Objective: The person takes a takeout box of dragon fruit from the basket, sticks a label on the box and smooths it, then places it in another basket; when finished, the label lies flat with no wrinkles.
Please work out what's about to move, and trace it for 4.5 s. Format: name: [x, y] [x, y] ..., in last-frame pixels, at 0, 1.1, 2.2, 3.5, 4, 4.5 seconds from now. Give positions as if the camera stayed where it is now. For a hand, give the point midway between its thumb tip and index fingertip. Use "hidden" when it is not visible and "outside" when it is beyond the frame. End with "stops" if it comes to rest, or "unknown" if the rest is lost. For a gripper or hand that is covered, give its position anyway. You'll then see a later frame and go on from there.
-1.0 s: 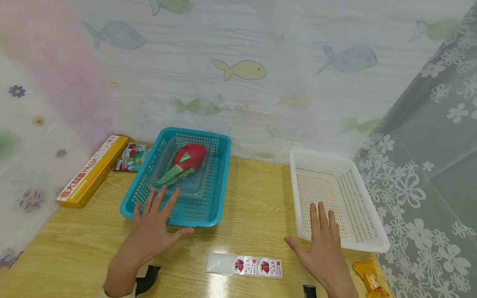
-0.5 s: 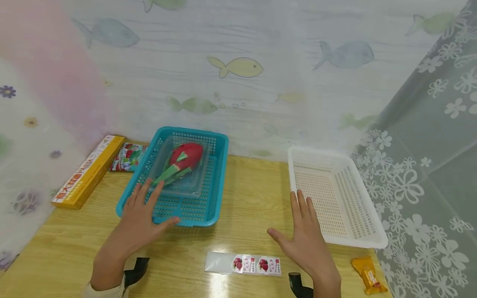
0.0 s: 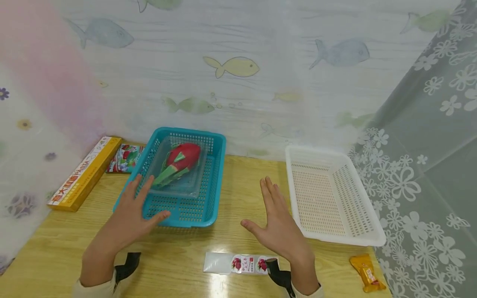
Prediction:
left hand: [159, 192] [156, 176] [159, 165] [168, 161] [172, 165] [171, 169]
right hand: [250, 198] [218, 169] [197, 162] [189, 155] [187, 155] [185, 159]

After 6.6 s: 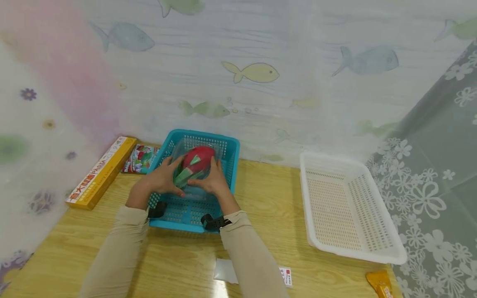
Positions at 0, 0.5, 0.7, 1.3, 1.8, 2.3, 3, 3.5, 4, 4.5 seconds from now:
clear takeout box of dragon fruit: [195, 166] [194, 164] [193, 163] [199, 159] [211, 160] [232, 163] [263, 175] [271, 181] [270, 185] [269, 189]
left hand: [183, 175] [181, 173] [182, 171] [188, 168] [200, 168] [221, 173] [252, 186] [262, 193] [262, 196] [260, 199]

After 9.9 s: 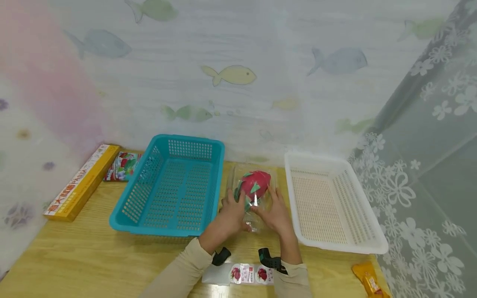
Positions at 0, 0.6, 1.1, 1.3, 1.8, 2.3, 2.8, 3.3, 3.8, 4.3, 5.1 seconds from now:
left hand: [246, 208] [246, 208] [246, 208] [246, 208] [244, 230] [234, 256] [217, 265] [211, 265] [210, 268] [211, 270] [224, 265]
right hand: [258, 195] [258, 195] [260, 193] [260, 194] [262, 213] [261, 251] [260, 265] [259, 265] [258, 266] [259, 266] [251, 266]

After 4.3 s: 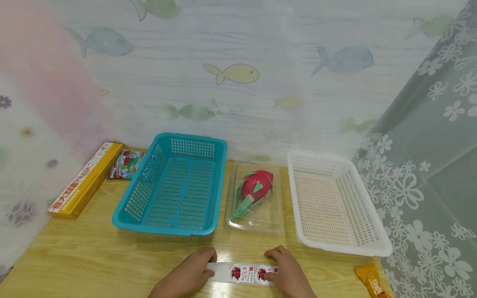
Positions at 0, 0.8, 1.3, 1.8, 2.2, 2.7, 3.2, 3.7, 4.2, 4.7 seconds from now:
white label backing strip: [242, 273] [244, 273] [246, 259] [250, 232] [251, 230] [248, 229] [248, 233] [248, 236] [251, 248] [252, 251]
dragon fruit label sticker: [242, 273] [248, 273] [248, 262] [251, 233] [254, 221] [251, 223] [250, 229] [250, 234] [252, 239] [253, 240]
left hand: [213, 270] [226, 265] [240, 231] [247, 190] [252, 208] [249, 218] [249, 222] [251, 225] stops
right hand: [261, 266] [254, 267] [245, 265] [244, 235] [247, 226] [245, 228] [254, 224] stops

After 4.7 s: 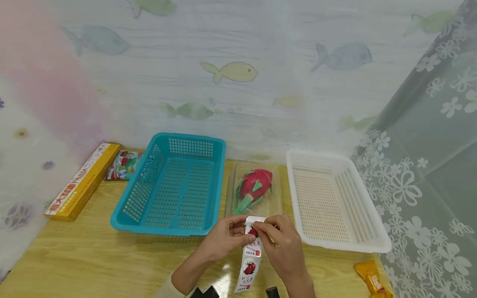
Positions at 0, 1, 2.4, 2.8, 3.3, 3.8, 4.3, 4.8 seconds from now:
white label backing strip: [252, 251] [252, 253] [246, 239] [245, 239] [245, 258] [240, 272] [240, 278] [238, 280]
dragon fruit label sticker: [253, 239] [254, 240] [248, 242] [246, 246] [246, 260] [239, 270] [240, 266] [240, 266]
left hand: [252, 225] [253, 224] [248, 220] [248, 220] [248, 231] [242, 249] [243, 259] [237, 254]
right hand: [254, 224] [252, 225] [249, 237] [248, 241] [243, 259] [237, 266] [240, 261] [241, 259]

